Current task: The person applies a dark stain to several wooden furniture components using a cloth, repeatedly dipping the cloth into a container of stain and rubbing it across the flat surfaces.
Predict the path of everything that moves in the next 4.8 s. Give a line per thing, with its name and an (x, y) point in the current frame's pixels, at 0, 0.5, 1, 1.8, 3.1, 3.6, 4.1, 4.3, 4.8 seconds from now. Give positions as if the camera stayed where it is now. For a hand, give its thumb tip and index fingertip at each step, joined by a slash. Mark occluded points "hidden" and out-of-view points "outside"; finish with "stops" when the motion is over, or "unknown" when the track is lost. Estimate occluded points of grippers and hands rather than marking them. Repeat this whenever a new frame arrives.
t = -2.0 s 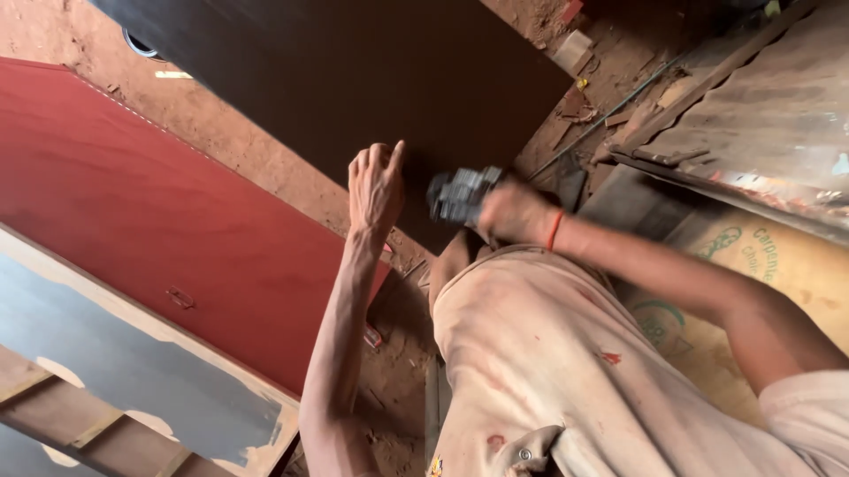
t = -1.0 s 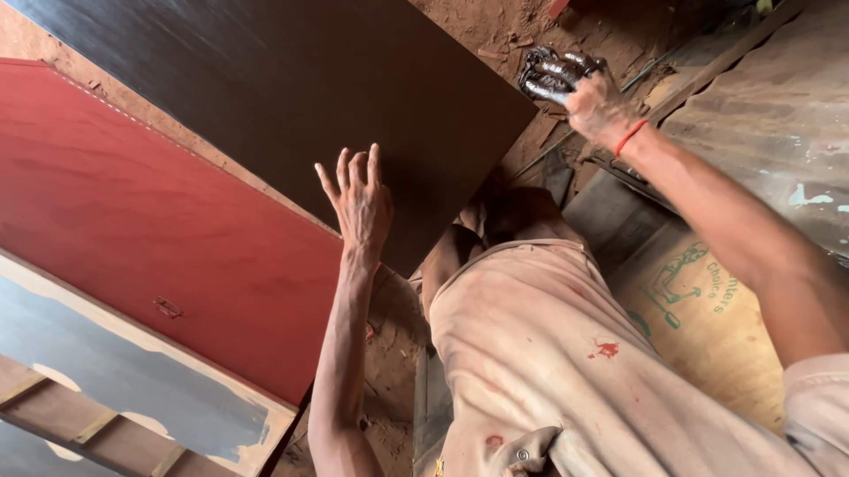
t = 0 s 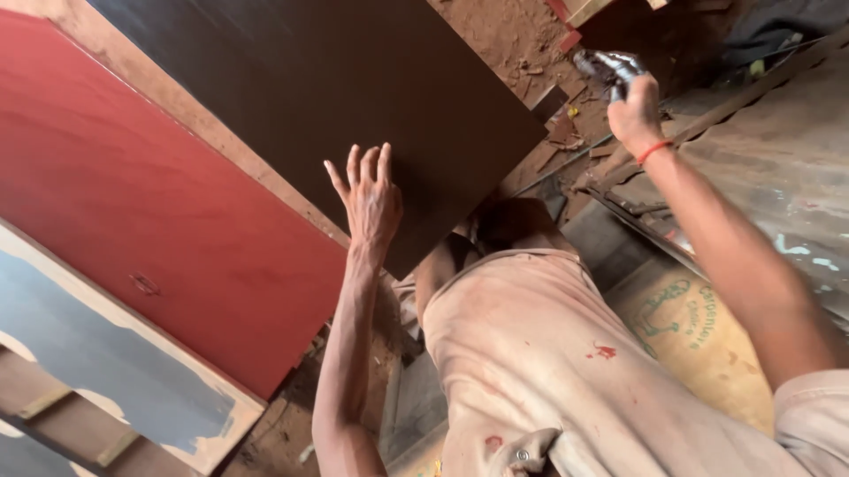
dark stain-soaked cloth: (604, 72) (575, 80) (573, 100) (566, 35) (559, 112) (577, 93) (447, 254) (489, 203) (588, 147)
left hand: (383, 185)/(383, 146) (386, 188)/(387, 149) (386, 183)/(388, 147) (424, 170)/(422, 129) (438, 166)/(429, 127) (405, 189)/(395, 150) (393, 218)/(389, 184) (393, 220)/(390, 184) (386, 212)/(379, 177)
right hand: (621, 94)/(605, 74) (584, 93)/(602, 75) (589, 109)/(588, 87) (579, 34)/(561, 22) (580, 103)/(586, 99) (570, 111)/(568, 73) (466, 293)/(471, 294) (527, 229)/(529, 231) (585, 148)/(603, 124)

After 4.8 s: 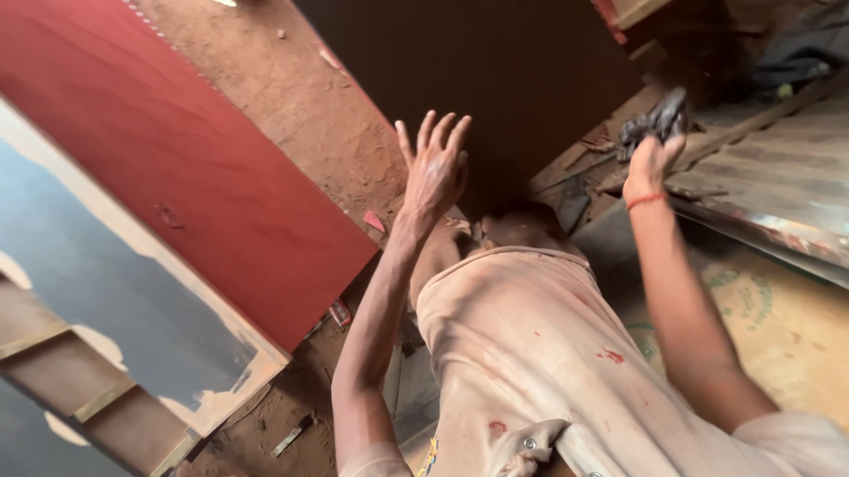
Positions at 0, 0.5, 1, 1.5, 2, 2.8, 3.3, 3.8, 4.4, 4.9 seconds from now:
dark stain-soaked cloth: (655, 125) (505, 232) (436, 185) (426, 160) (418, 202) (376, 97) (459, 185) (340, 50) outside outside
left hand: (461, 156)/(464, 116) (409, 139)/(414, 98) (351, 111)/(348, 64) (340, 51)/(356, 11) outside outside outside outside outside outside
right hand: (653, 125)/(674, 103) (515, 243)/(509, 221) (455, 176)/(445, 158) (438, 164)/(447, 137) (406, 208)/(425, 219) (366, 81)/(388, 102) (460, 183)/(469, 218) (356, 59)/(379, 83) outside outside

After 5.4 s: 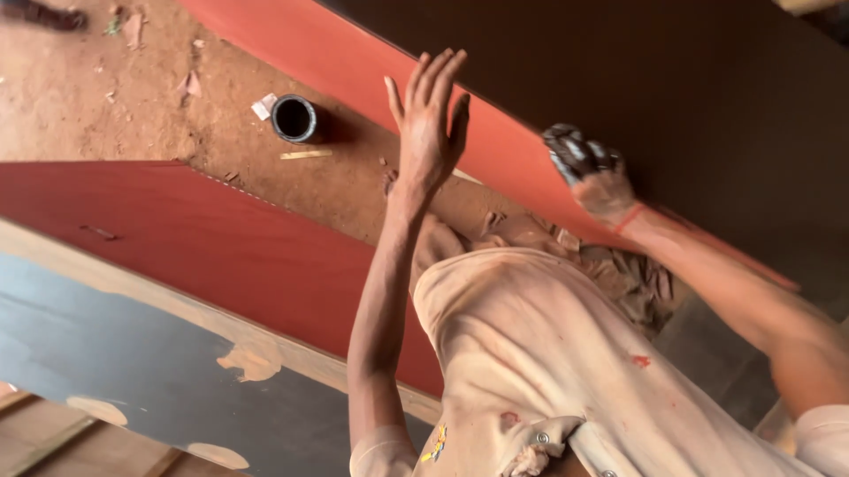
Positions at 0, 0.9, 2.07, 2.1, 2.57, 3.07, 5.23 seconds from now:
dark stain-soaked cloth: (574, 152) (435, 65) outside outside outside (326, 153) (292, 118)
left hand: (461, 104)/(458, 55) (300, 29)/outside outside outside outside outside unknown
right hand: (568, 177)/(555, 141) (425, 85)/(415, 68) outside outside (213, 3)/outside (345, 150)/(340, 140) (278, 107)/(284, 105)

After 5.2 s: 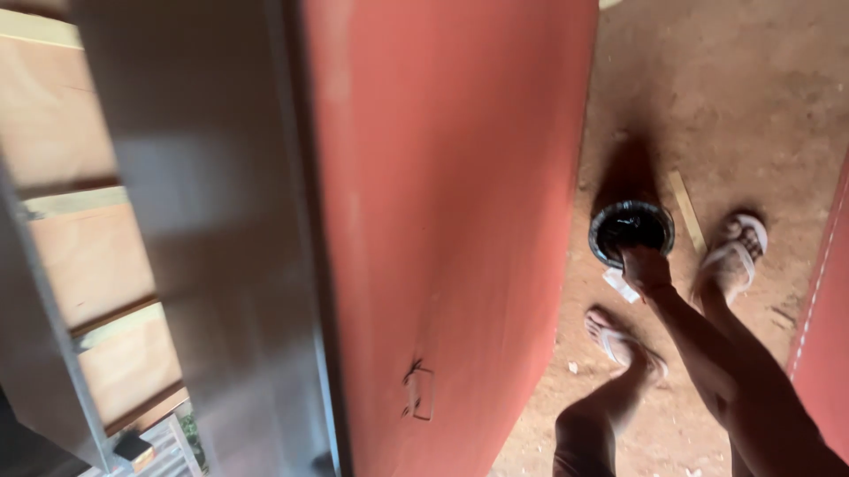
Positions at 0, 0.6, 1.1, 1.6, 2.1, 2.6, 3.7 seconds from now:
dark stain-soaked cloth: (629, 238) (556, 269) (397, 433) outside outside hidden (264, 11)
right hand: (621, 261)/(614, 255) (570, 279)/(540, 241) (377, 446)/(365, 420) outside outside unknown

